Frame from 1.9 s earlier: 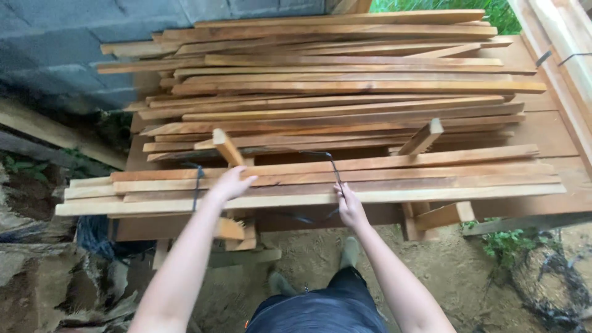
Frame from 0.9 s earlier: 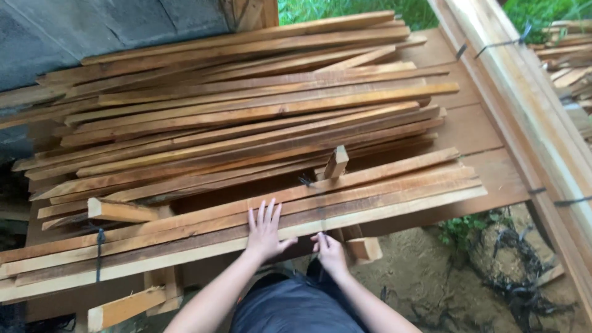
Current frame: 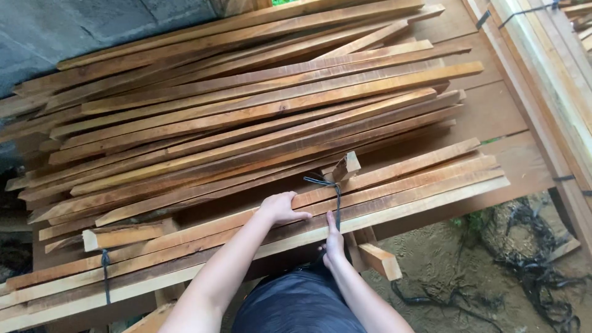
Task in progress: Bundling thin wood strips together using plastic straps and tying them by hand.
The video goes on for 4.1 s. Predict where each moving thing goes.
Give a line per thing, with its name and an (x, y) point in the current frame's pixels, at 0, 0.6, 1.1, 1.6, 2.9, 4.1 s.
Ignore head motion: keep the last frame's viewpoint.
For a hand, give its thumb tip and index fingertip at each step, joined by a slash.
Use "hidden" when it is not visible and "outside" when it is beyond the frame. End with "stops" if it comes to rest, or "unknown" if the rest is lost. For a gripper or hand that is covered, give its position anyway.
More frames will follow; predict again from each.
black plastic strap: (338, 215) (339, 212) (339, 212) (356, 246) hidden (306, 189)
left hand: (310, 217)/(298, 200) (311, 241)/(300, 191) (302, 246)/(301, 197) (304, 246)/(302, 196) (306, 246)/(300, 196) (298, 200)/(298, 206)
right hand: (329, 210)/(328, 225) (330, 207)/(328, 221) (329, 205)/(330, 219) (345, 249)/(341, 251) (321, 242)/(319, 245) (323, 244)/(327, 247)

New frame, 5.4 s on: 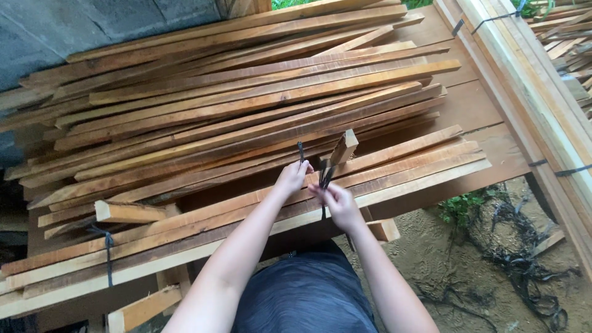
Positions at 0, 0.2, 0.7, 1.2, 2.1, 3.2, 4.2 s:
black plastic strap: (323, 194) (319, 189) (312, 185) (318, 182) (313, 168) (308, 174) (308, 174)
left hand: (308, 162)/(313, 172) (307, 165)/(313, 175) (308, 170)/(314, 180) (308, 168)/(312, 170) (317, 166)/(312, 174) (307, 172)/(307, 176) (309, 177)/(307, 179)
right hand: (323, 191)/(315, 184) (312, 165)/(310, 168) (314, 179)/(311, 178) (322, 192)/(315, 192) (305, 181)/(305, 182) (309, 171)/(305, 177) (310, 170)/(308, 174)

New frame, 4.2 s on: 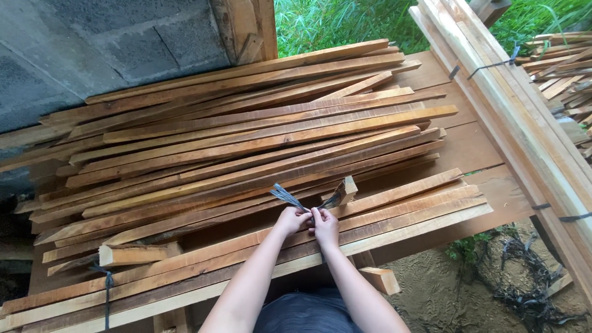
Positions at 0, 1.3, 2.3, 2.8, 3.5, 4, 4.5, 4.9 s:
left hand: (313, 216)/(310, 216) (312, 210)/(308, 214) (307, 205)/(306, 211) (301, 202)/(305, 205) (311, 204)/(313, 209) (305, 205)/(311, 210) (309, 205)/(310, 209) (311, 206)/(309, 215)
right hand: (314, 209)/(311, 213) (309, 220)/(309, 221) (309, 226)/(310, 232) stops

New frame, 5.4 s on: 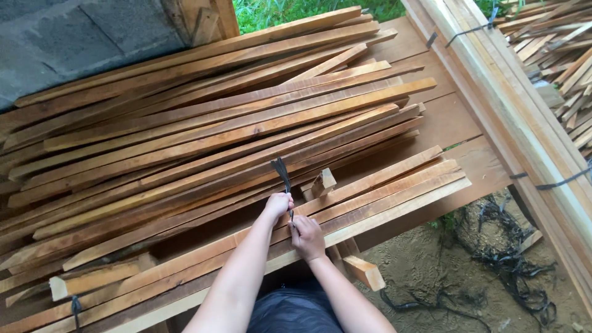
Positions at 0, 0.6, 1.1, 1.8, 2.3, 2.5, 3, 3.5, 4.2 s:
black plastic strap: (291, 214) (289, 212) (292, 203) (290, 205) (293, 203) (292, 200) (294, 210) stops
left hand: (289, 194)/(294, 202) (286, 192)/(291, 198) (285, 190)/(288, 198) (289, 192)/(291, 197) (292, 192)/(293, 204) (294, 197)/(293, 201) (288, 194)/(285, 201) (295, 200)/(292, 204) (295, 206)/(289, 206)
right hand: (287, 221)/(288, 225) (290, 225)/(291, 229) (293, 199)/(290, 199) (290, 206)/(289, 203) (290, 204)/(290, 210) (289, 204)/(289, 208) (294, 200)/(292, 206) (296, 197)/(293, 201) (295, 206)/(292, 206)

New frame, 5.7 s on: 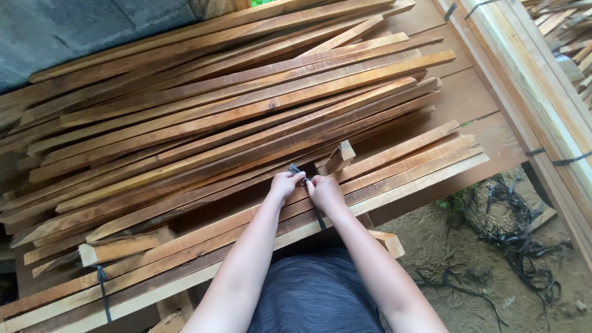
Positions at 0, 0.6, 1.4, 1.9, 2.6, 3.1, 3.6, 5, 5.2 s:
left hand: (307, 174)/(302, 178) (303, 171)/(300, 174) (299, 173)/(298, 176) (299, 185)/(302, 185) (300, 185)/(303, 183) (302, 182)/(303, 181) (300, 183)/(302, 183) (252, 223)/(236, 216) (253, 224)/(236, 217)
right hand: (308, 184)/(311, 186) (302, 195)/(308, 202) (298, 170)/(300, 173) (294, 162)/(294, 169) (295, 164)/(298, 160) (297, 169)/(299, 174) (298, 168)/(300, 171) (266, 214)/(275, 202) (268, 216)/(275, 203)

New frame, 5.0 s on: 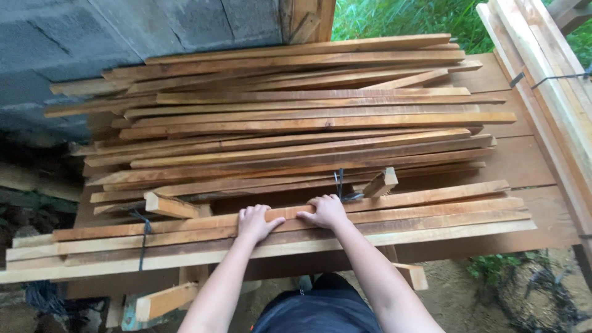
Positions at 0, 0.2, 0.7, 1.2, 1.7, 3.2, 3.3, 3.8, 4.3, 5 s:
bundle of thin wood strips: (273, 231) (273, 232) (274, 234) (269, 237) (267, 234) (264, 233) (262, 238) (269, 257) (262, 269) (264, 279)
black plastic strap: (343, 198) (343, 198) (343, 198) (343, 198) (343, 198) (347, 204) (348, 211) (362, 244) (357, 259) (358, 269)
left hand: (283, 220)/(270, 211) (284, 221)/(270, 212) (284, 222)/(271, 212) (279, 225)/(270, 213) (278, 224)/(268, 212) (278, 227)/(259, 217) (278, 233)/(258, 216) (268, 261)/(254, 232) (260, 277)/(257, 247) (275, 271)/(258, 253)
right hand: (298, 215)/(307, 208) (299, 217)/(308, 209) (299, 220)/(308, 210) (296, 221)/(307, 209) (296, 220)/(306, 209) (291, 226)/(310, 212) (293, 231)/(311, 213) (303, 260)/(311, 228) (308, 275)/(314, 246) (302, 276)/(308, 251)

